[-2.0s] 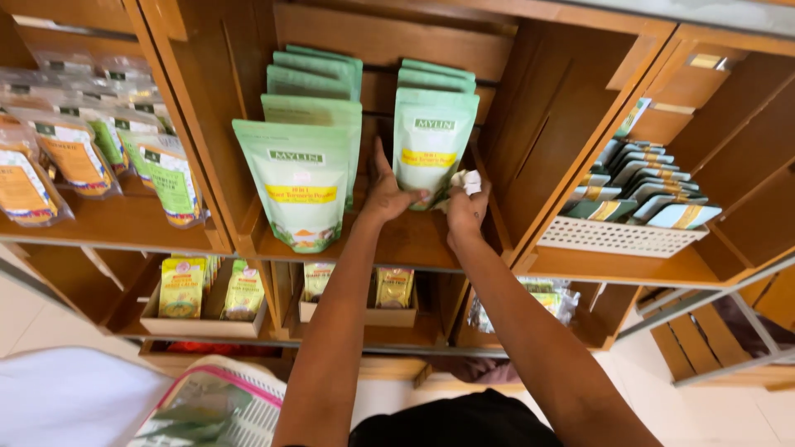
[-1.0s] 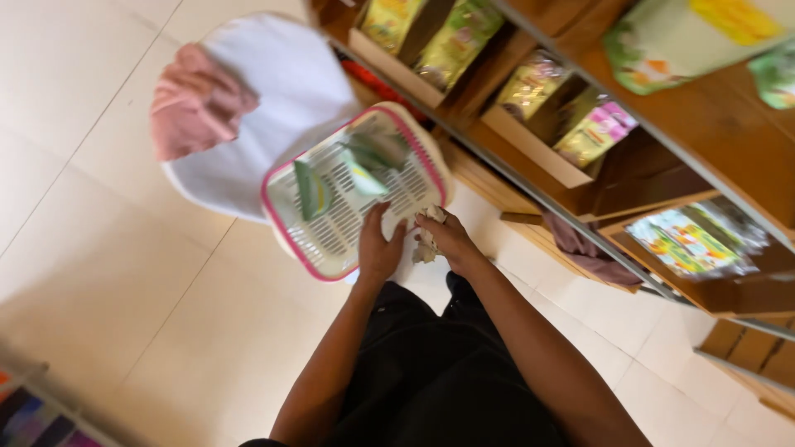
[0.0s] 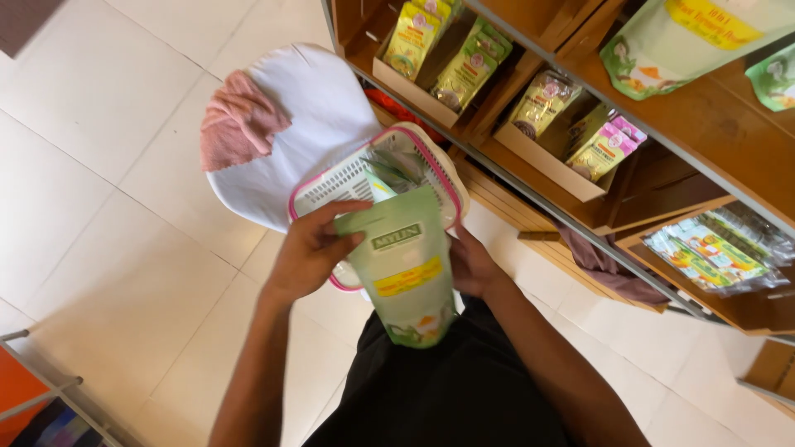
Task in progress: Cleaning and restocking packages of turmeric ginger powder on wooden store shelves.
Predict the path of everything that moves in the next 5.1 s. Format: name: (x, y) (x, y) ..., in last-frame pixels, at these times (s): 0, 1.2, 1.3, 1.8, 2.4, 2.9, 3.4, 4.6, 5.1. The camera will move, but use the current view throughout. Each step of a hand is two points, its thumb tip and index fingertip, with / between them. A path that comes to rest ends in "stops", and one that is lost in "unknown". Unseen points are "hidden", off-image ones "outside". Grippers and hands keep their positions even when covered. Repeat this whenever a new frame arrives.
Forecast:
crumpled white wiping cloth: hidden (592, 240) (613, 226) (491, 256) (596, 291) (577, 314) (591, 295) (554, 255) (570, 300)
green Mylin turmeric pouch: (405, 267) (536, 246) (540, 249) (517, 215) (563, 213) (524, 222) (539, 236) (559, 217) (545, 242)
left hand: (362, 239)/(371, 211) (522, 219)/(561, 222) (519, 216)/(563, 217) (480, 210)/(529, 202) (558, 220)/(547, 198) (503, 203)/(559, 217) (529, 218)/(577, 230) (538, 213)/(571, 225) (531, 215)/(561, 235)
right hand: (454, 223)/(424, 232) (582, 247)/(620, 209) (605, 228)/(640, 188) (482, 276)/(491, 227) (576, 275)/(604, 245) (587, 296)/(569, 288) (567, 301)/(616, 256) (540, 259)/(570, 197) (557, 292)/(577, 237)

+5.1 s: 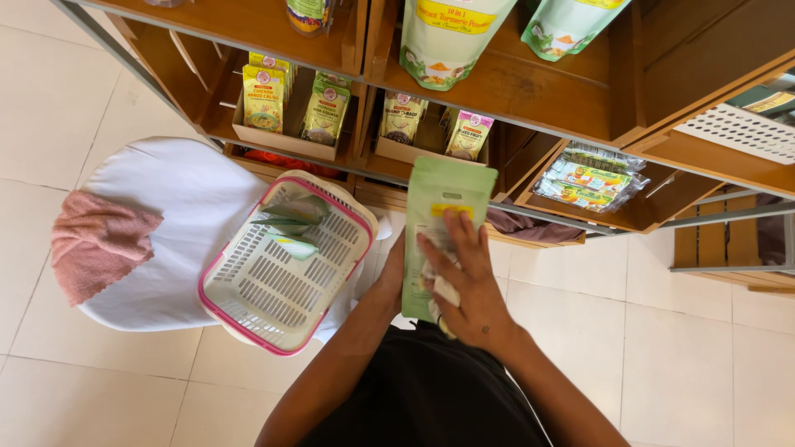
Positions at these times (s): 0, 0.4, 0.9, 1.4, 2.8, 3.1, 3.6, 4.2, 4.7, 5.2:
crumpled white wiping cloth: (443, 293) (531, 221) (534, 275) (582, 224) (605, 96) (494, 198) (389, 309) (395, 308) (398, 312) (356, 315)
green Mylin turmeric pouch: (442, 236) (449, 245) (466, 209) (536, 165) (582, 12) (578, 36) stops
bunch of small green pouches: (291, 225) (291, 225) (291, 225) (291, 225) (291, 225) (291, 225) (291, 225) (290, 229) (283, 252) (264, 291)
left hand: (407, 224)/(443, 229) (435, 219)/(476, 222) (457, 179)/(514, 188) (555, 191)/(519, 117) (552, 121)/(551, 39) (478, 223)/(485, 179) (329, 297)/(320, 280) (284, 232)/(286, 228) (276, 259)/(277, 262) (269, 299)/(266, 296)
right hand: (434, 289)/(423, 238) (538, 206)/(536, 187) (520, 259)/(530, 231) (551, 206)/(565, 183) (584, 90)/(626, 72) (483, 201)/(491, 182) (376, 307)/(377, 297) (386, 310)/(386, 296) (386, 312)/(388, 302) (346, 319)/(346, 307)

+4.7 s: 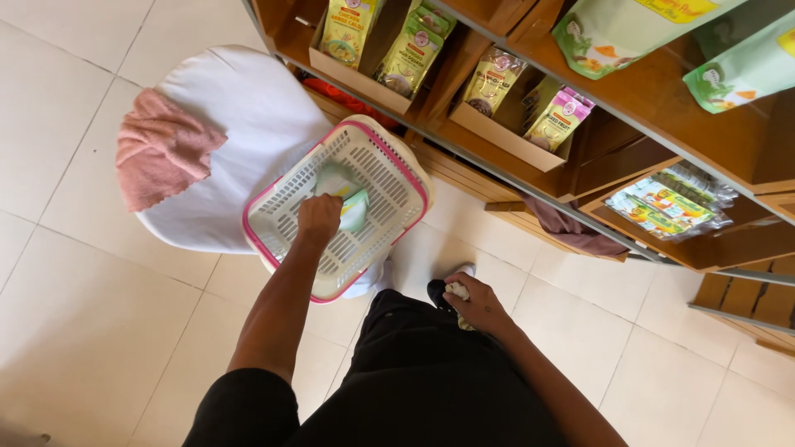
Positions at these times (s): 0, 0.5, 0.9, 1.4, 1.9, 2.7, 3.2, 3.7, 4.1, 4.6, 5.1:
crumpled white wiping cloth: (460, 299) (416, 291) (368, 261) (334, 257) hidden hidden hidden hidden hidden hidden hidden
green Mylin turmeric pouch: (749, 68) (749, 68) (749, 68) (749, 68) (749, 68) outside (738, 18) (763, 10) (766, 2) (765, 10) outside
bunch of small green pouches: (340, 201) (317, 237) (305, 245) (301, 246) (329, 236) (329, 236) hidden hidden hidden hidden hidden
left hand: (333, 207)/(333, 210) (321, 248)/(318, 244) (325, 272)/(306, 254) (317, 277)/(307, 264) (405, 247)/(407, 228) outside outside outside unknown
right hand: (445, 295)/(446, 284) (403, 291)/(403, 278) (358, 264)/(359, 249) (358, 248)/(364, 230) (539, 235)/(537, 221) outside outside outside outside outside outside

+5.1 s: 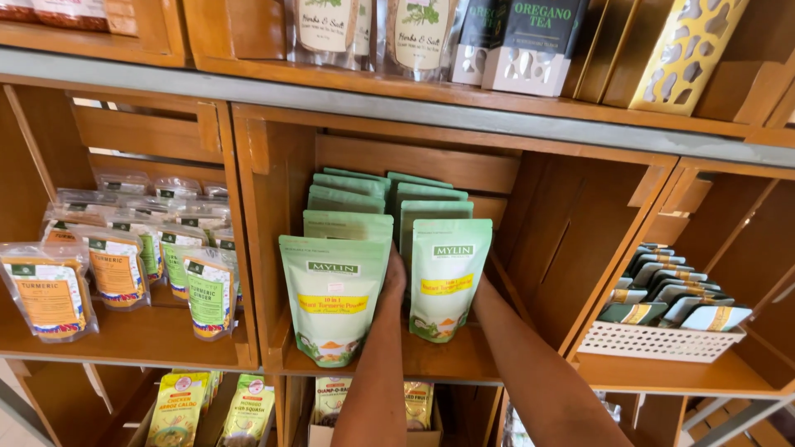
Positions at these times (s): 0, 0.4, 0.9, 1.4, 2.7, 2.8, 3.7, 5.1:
green Mylin turmeric pouch: (446, 279) (443, 277) (432, 266) (433, 271) (446, 276) (443, 275) (448, 275) (446, 295)
green Mylin turmeric pouch: (434, 212) (429, 211) (422, 207) (411, 214) (425, 219) (423, 217) (425, 218) (431, 233)
green Mylin turmeric pouch: (431, 194) (432, 192) (432, 192) (432, 192) (431, 204) (430, 204) (429, 202) (431, 215)
large green Mylin turmeric pouch: (333, 298) (333, 298) (333, 298) (333, 298) (333, 298) (333, 298) (333, 298) (339, 335)
left hand: (385, 239)/(374, 232) (379, 253)/(372, 250) (430, 289)/(388, 266) (448, 311)/(395, 276) (460, 312)/(395, 278) (460, 312)/(392, 277) (455, 312)/(389, 275) (341, 406)/(297, 363)
right hand: (491, 243)/(456, 239) (512, 263)/(477, 255) (422, 306)/(452, 265) (441, 322)/(456, 263) (457, 246)/(442, 246) (468, 238)/(448, 238) (472, 232)/(462, 221) (358, 352)/(372, 318)

